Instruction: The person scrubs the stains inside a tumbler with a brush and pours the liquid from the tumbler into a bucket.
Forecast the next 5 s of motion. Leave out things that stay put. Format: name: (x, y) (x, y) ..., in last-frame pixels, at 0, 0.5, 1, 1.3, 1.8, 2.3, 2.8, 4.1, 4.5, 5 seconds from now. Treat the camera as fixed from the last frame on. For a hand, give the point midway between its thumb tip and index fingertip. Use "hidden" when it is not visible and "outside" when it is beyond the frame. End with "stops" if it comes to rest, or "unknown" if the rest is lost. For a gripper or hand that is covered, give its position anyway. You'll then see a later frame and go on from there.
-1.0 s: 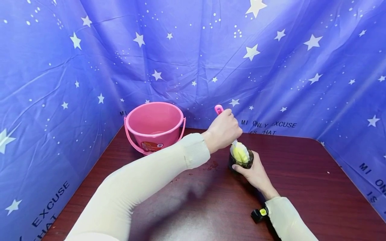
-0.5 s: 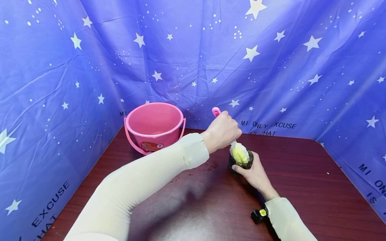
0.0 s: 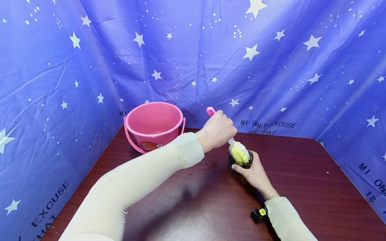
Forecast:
pink-handled sponge bottle brush: (229, 138) (225, 139) (223, 139) (221, 139) (218, 141) (216, 143) (214, 144) stops
left hand: (231, 134) (228, 136) (226, 136) (224, 136) (218, 138) (215, 141) (212, 143) (209, 147) stops

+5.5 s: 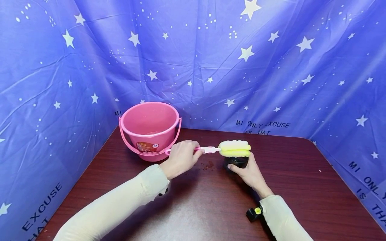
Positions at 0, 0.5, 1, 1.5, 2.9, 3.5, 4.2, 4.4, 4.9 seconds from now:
pink-handled sponge bottle brush: (208, 149) (205, 153) (198, 154) (191, 155) (176, 164) (169, 169) (164, 172) stops
left hand: (205, 151) (203, 155) (197, 157) (190, 159) (174, 172) (168, 177) (163, 180) stops

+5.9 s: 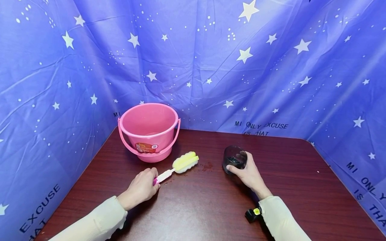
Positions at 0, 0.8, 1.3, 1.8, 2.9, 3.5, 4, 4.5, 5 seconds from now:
left hand: (162, 184) (163, 183) (161, 176) (157, 168) (144, 146) (141, 143) (140, 140) stops

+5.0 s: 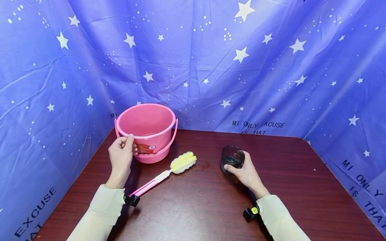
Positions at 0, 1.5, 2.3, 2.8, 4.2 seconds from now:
dark translucent tumbler: (232, 159) (233, 158) (234, 157) (233, 155) (223, 146)
right hand: (237, 159) (239, 157) (239, 156) (237, 154) (227, 146)

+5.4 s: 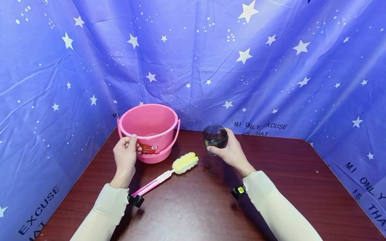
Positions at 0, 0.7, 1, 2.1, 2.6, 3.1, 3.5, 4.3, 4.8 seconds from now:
dark translucent tumbler: (215, 138) (210, 133) (208, 132) (199, 125) (194, 123) (191, 120) (187, 117) (182, 115) (181, 114)
right hand: (220, 138) (215, 134) (213, 132) (204, 126) (199, 124) (196, 121) (192, 118) (187, 117) (186, 115)

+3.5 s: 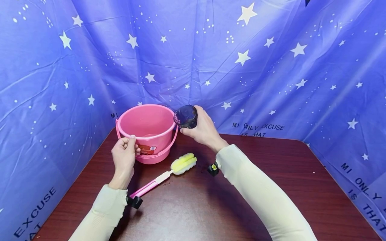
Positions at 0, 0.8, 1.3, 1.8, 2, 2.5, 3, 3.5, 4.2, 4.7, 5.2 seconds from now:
dark translucent tumbler: (186, 117) (181, 116) (180, 115) (179, 114) (179, 114) (178, 114) stops
right hand: (191, 118) (186, 117) (185, 116) (184, 114) (184, 113) (183, 113) (181, 115) stops

